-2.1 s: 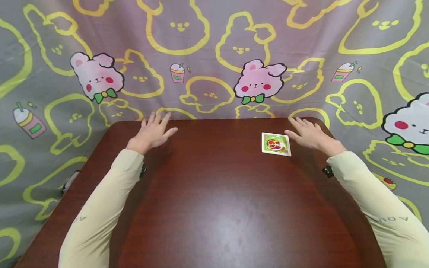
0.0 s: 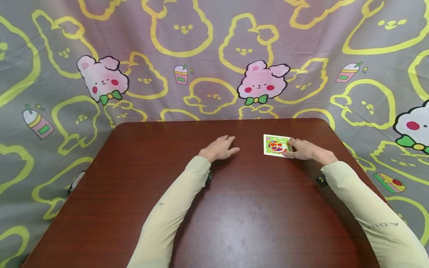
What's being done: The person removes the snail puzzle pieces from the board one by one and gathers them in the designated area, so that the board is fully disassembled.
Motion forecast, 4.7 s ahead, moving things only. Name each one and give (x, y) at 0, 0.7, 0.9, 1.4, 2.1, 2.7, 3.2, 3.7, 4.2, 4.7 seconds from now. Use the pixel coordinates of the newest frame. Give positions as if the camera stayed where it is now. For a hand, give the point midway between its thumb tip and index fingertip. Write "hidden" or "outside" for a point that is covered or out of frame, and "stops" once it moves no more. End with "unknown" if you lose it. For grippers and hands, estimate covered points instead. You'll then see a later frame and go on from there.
snail puzzle board: (278, 146) (270, 149) (267, 150) (260, 152) (253, 154) (246, 156) (237, 160) (234, 160) stops
left hand: (237, 143) (247, 146) (248, 148) (249, 151) (241, 155) (235, 158) (226, 161) (223, 162) (224, 158) (224, 153)
right hand: (285, 148) (277, 150) (274, 151) (268, 154) (261, 155) (255, 157) (246, 160) unknown

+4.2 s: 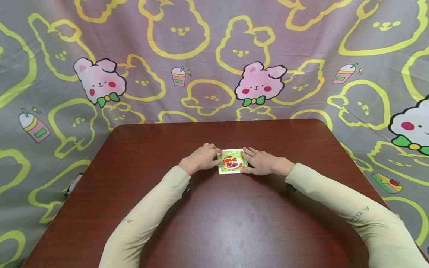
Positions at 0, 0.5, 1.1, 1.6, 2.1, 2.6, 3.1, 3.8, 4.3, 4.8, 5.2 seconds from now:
green and pink corner puzzle piece: (223, 154) (223, 154) (223, 154) (223, 154) (223, 154) (223, 154) (224, 154) (220, 152) (212, 152) (203, 153) (198, 153)
left hand: (222, 159) (222, 154) (222, 156) (221, 156) (222, 155) (225, 155) (225, 154) (223, 148) (215, 147) (206, 147) (199, 148)

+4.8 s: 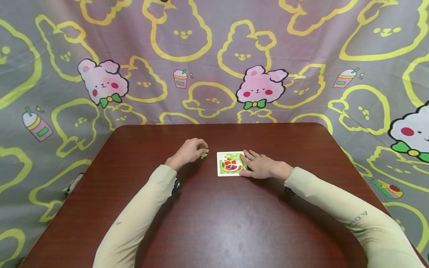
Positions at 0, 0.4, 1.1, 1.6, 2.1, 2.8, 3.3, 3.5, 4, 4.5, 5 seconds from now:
green and pink corner puzzle piece: (204, 155) (198, 155) (189, 158) (186, 157) stops
left hand: (206, 149) (200, 150) (188, 154) (185, 154) (183, 154) (190, 149) (203, 148) (206, 149) (221, 150) (226, 156) (228, 158)

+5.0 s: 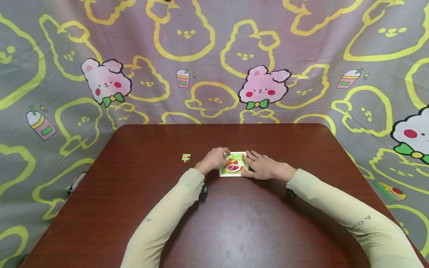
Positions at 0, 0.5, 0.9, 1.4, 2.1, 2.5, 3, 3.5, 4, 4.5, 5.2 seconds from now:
green edge puzzle piece: (233, 156) (233, 156) (232, 156) (233, 156) (228, 153) (219, 151) (212, 151) (204, 152) (201, 155) stops
left hand: (230, 158) (230, 157) (230, 157) (232, 155) (225, 151) (217, 149) (209, 148) (201, 149) (198, 154) (198, 155) (204, 150)

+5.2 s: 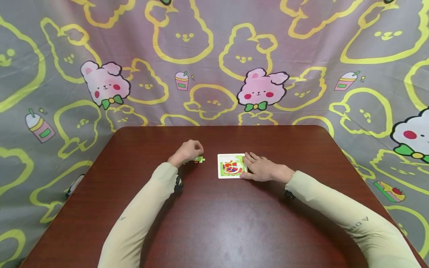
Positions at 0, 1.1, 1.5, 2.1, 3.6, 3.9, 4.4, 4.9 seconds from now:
green corner puzzle piece: (239, 159) (239, 159) (239, 159) (239, 159) (240, 158) (240, 158) (240, 158) (232, 152)
left hand: (203, 151) (232, 154) (237, 158) (237, 160) (236, 158) (237, 156) (238, 154) (231, 148)

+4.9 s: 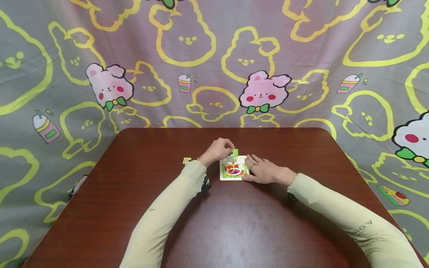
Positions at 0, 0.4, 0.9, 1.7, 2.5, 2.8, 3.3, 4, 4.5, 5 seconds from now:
green corner puzzle piece: (234, 153) (225, 153) (215, 159) (213, 161) (214, 163) hidden hidden hidden hidden hidden
left hand: (233, 150) (223, 151) (214, 157) (211, 158) (217, 159) (222, 161) (228, 165) (230, 167) stops

